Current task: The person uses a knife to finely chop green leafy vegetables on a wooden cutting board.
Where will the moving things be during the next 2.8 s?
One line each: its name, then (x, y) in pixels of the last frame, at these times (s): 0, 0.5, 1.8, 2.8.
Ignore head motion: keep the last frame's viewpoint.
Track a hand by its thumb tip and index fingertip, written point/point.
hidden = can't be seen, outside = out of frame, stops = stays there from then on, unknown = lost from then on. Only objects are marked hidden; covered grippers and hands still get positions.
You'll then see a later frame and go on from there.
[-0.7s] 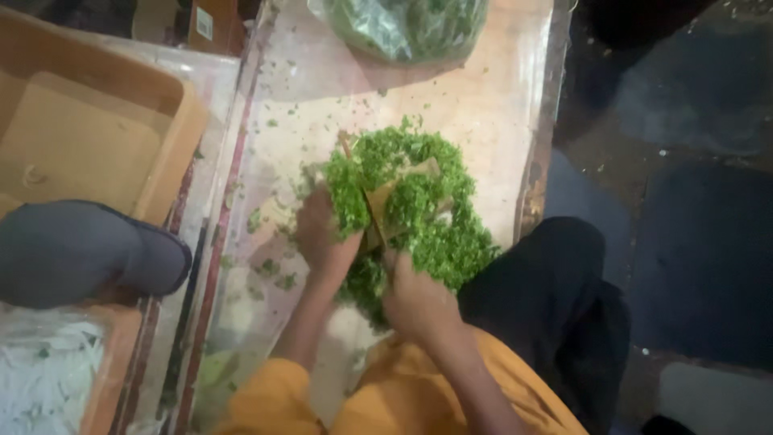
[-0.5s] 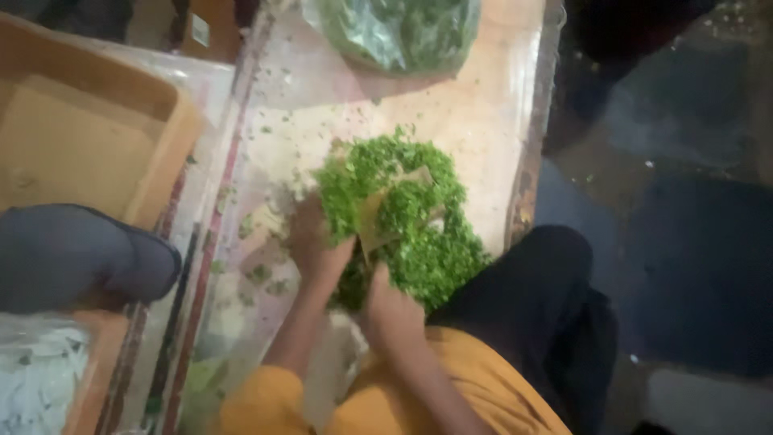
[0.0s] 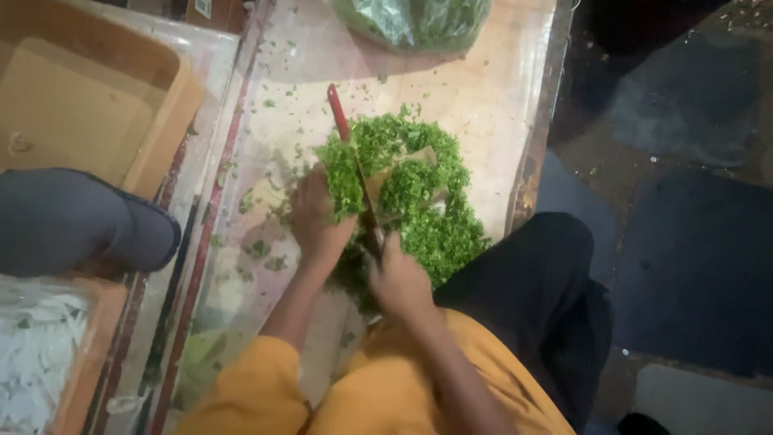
long red knife: (359, 176) (416, 181) (407, 192) (394, 203)
bunch of leafy greens: (339, 182) (364, 197) (368, 170) (367, 177)
left hand: (355, 205)/(327, 173) (359, 237)/(352, 177) (359, 219)/(361, 211) (369, 222)/(362, 212)
right hand: (372, 262)/(388, 254) (411, 257)/(418, 256) (424, 269)/(432, 252) (396, 279)/(406, 255)

